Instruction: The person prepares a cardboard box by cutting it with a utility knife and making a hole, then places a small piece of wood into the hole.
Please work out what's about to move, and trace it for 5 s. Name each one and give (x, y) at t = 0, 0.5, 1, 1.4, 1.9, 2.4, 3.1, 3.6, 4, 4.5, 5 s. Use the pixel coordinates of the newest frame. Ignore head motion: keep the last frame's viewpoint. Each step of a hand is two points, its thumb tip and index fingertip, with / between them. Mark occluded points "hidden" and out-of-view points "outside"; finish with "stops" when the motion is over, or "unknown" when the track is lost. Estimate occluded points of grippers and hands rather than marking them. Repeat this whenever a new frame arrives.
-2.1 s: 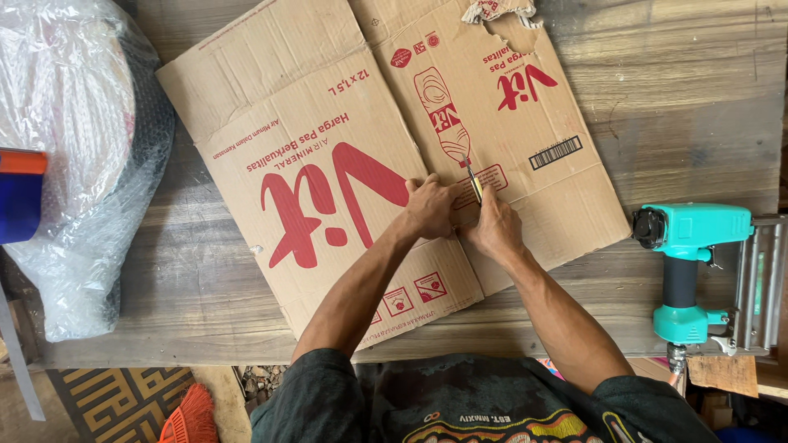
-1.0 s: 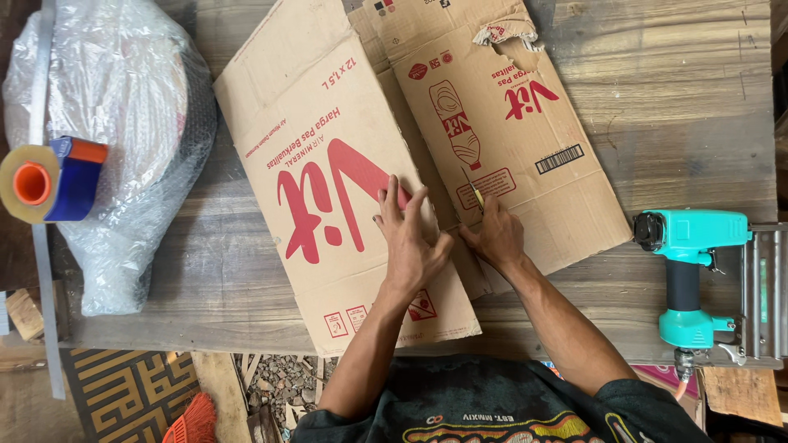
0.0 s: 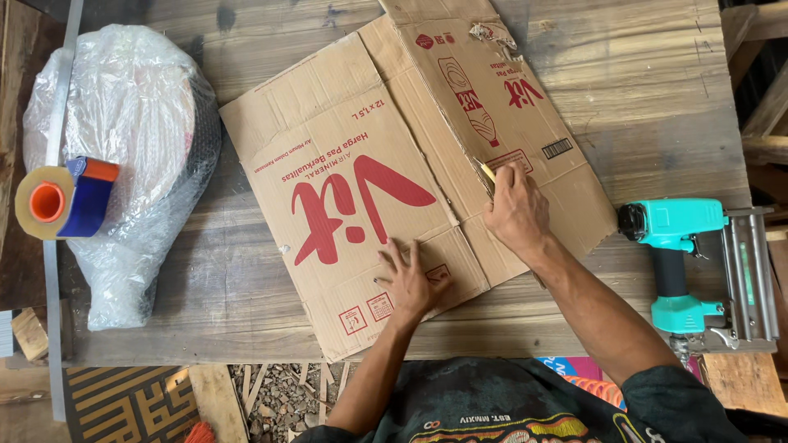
brown Vit cardboard box: (412, 172) (416, 162) (460, 110) (507, 112) (531, 120) (501, 116) (494, 117) (505, 123) (517, 128) (610, 187) (564, 172)
yellow utility knife: (489, 175) (523, 164) (612, 137) (724, 168) (774, 222) (688, 244) (631, 247) (658, 244) (605, 258) (540, 276) (477, 293)
left hand: (451, 283)/(416, 241) (429, 282)/(440, 237) (373, 227)/(376, 199) (385, 206)/(370, 190) (389, 189)/(357, 178) (438, 222)/(396, 210) (478, 267)/(453, 255) (477, 283)/(447, 257) (478, 311)/(450, 271) (514, 345)/(503, 283) (314, 239)/(369, 216)
right hand: (495, 206)/(501, 182) (524, 191)/(530, 176) (585, 179)/(599, 157) (648, 198)/(681, 199) (682, 237)/(713, 236) (608, 253)/(642, 242) (564, 264)/(591, 243) (593, 246)/(619, 229) (625, 270)/(653, 266) (700, 384)/(730, 390) (501, 262)/(525, 259)

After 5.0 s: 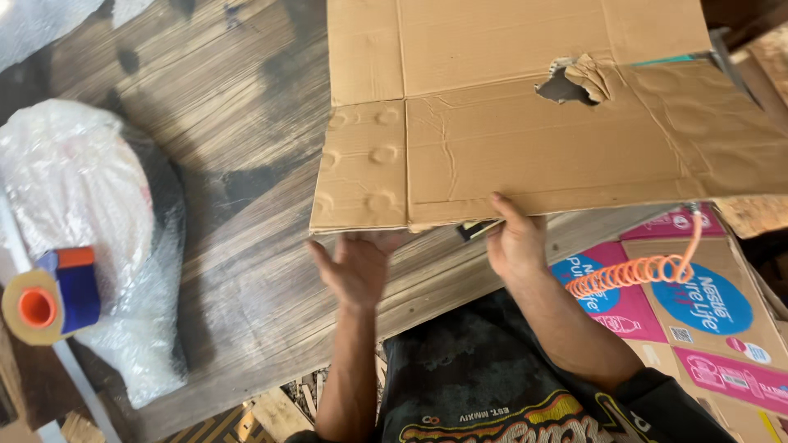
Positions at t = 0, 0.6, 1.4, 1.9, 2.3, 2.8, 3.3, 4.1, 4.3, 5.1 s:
brown Vit cardboard box: (517, 80) (450, 101) (430, 108) (401, 85) (401, 85) (387, 93) (391, 93) (361, 98) (370, 98) (367, 77)
yellow utility knife: (480, 228) (212, 373) (311, 254) (273, 241) (228, 224) (218, 217) (220, 212) (204, 207) (121, 207) (121, 207)
narrow torn cardboard strip: hidden hidden hidden hidden hidden (335, 249) (323, 243) (282, 243) (291, 246) (268, 200)
left hand: (305, 241)/(349, 197) (312, 217)/(312, 211) (372, 257)/(352, 244) (335, 246)/(302, 234) (308, 225)/(296, 216) (294, 228)/(290, 227) (305, 247)/(300, 252) (258, 241)/(258, 246) (268, 248)/(265, 249) (275, 229)/(264, 204)
right hand: (491, 189)/(512, 176) (356, 284)/(357, 300) (387, 236)/(384, 230) (349, 216)/(349, 214) (319, 211)/(328, 208) (315, 211)/(325, 206) (314, 209)/(328, 205) (303, 214)/(299, 188) (298, 262)/(290, 232) (273, 209)/(277, 209)

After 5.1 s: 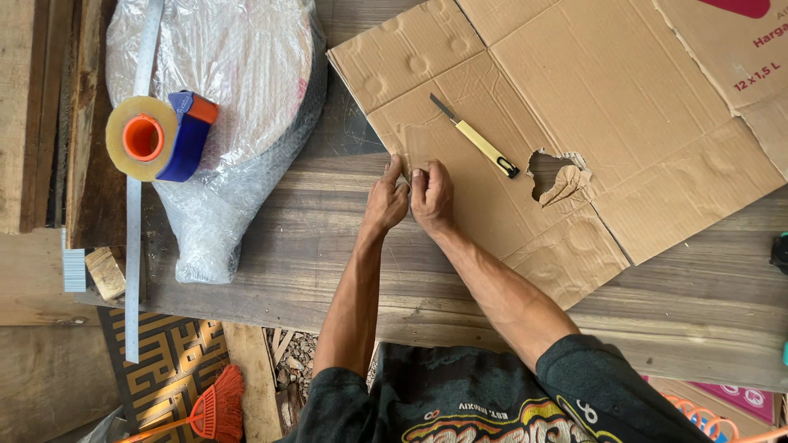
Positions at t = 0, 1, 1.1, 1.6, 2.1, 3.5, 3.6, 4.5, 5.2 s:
brown Vit cardboard box: (579, 96) (564, 107) (564, 108) (564, 109) (570, 110) (554, 107) stops
narrow torn cardboard strip: (417, 158) (442, 178) (452, 184) (437, 219) (418, 220) (434, 240) (432, 239) (486, 242) (407, 330)
left hand: (402, 187)/(401, 156) (414, 175)/(415, 192) (413, 183)/(414, 196) (415, 197)/(414, 196) (433, 224)/(433, 222) (427, 235)/(424, 235) (425, 235)/(426, 232) (428, 237)/(412, 230) (433, 268)/(429, 253)
right hand: (417, 170)/(419, 171) (447, 194)/(450, 200) (423, 218)/(441, 192) (437, 236)/(438, 222) (425, 224)/(433, 226) (448, 257)/(438, 231) (445, 256)/(433, 230) (474, 261)/(473, 243) (430, 280)/(434, 260)

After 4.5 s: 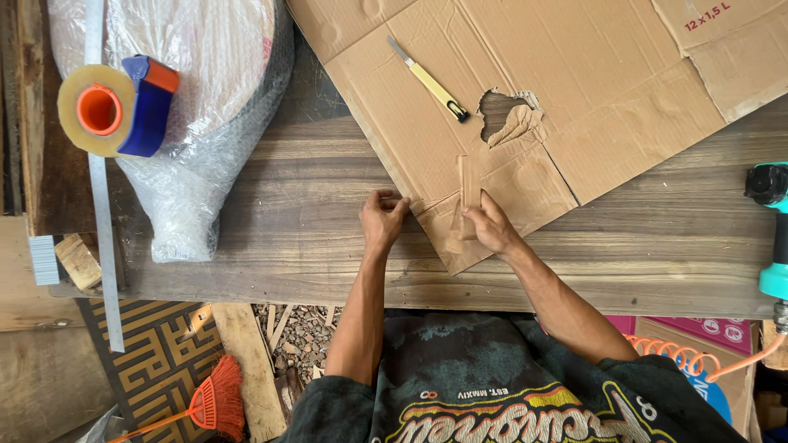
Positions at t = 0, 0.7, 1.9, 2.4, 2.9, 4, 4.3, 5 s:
brown Vit cardboard box: (536, 55) (532, 50) (529, 62) (543, 55) (556, 49) (560, 77) stops
narrow torn cardboard strip: (468, 197) (396, 294) (387, 324) hidden hidden hidden hidden hidden
left hand: (410, 200)/(394, 195) (417, 231)/(412, 216) (386, 290)/(382, 292) (459, 234)/(442, 218) (508, 195)/(464, 175) (485, 180)/(419, 164) stops
right hand: (457, 217)/(455, 200) (415, 242)/(418, 223) (440, 240)/(444, 213) (490, 209)/(493, 183) (510, 180)/(530, 135) (475, 167)/(482, 157) (470, 162)/(481, 159) (473, 130)/(484, 133)

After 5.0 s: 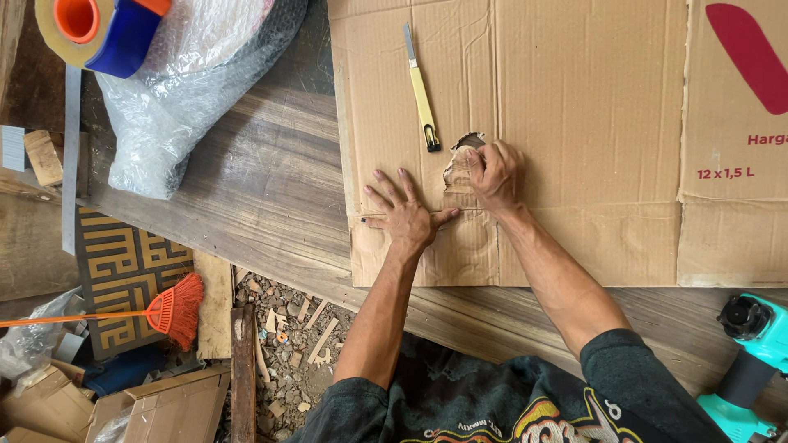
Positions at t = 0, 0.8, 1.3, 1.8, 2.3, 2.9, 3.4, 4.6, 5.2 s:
left hand: (460, 211)/(401, 171) (458, 211)/(400, 170) (467, 193)/(409, 150) (461, 176)/(408, 144) (455, 172)/(409, 142) (448, 163)/(407, 142) (448, 150)/(400, 139) (429, 155)/(400, 138) (449, 159)/(403, 137)
right hand: (467, 153)/(479, 158) (475, 141)/(484, 147) (472, 163)/(485, 166) (471, 151)/(482, 159) (472, 151)/(475, 137) (470, 157)/(481, 158) (468, 157)/(477, 156) stops

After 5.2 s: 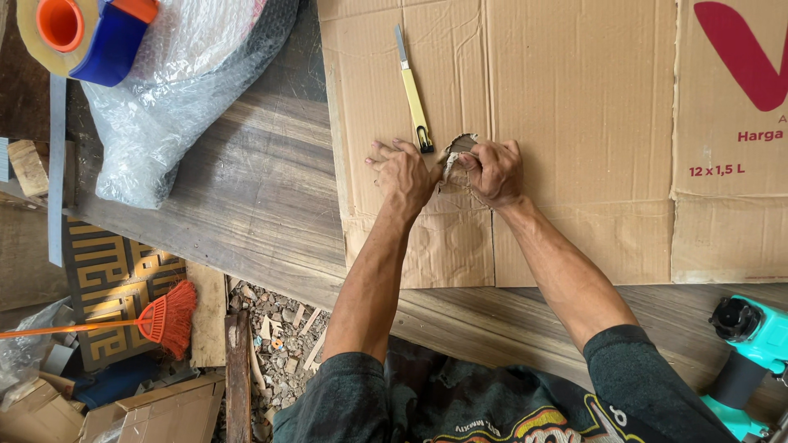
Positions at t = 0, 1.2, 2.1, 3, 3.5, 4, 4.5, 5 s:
left hand: (443, 163)/(396, 142) (445, 173)/(433, 147) (460, 177)/(427, 147) (471, 189)/(465, 159) (476, 190)/(466, 154) (481, 197)/(468, 143) (462, 160)/(433, 123) (432, 135)/(428, 135)
right hand: (461, 158)/(472, 156) (456, 209)/(460, 166) (472, 177)/(495, 131) (476, 154)/(508, 129) (471, 174)/(470, 155) (443, 201)/(468, 146) (460, 209)/(480, 173) (455, 181)/(479, 154)

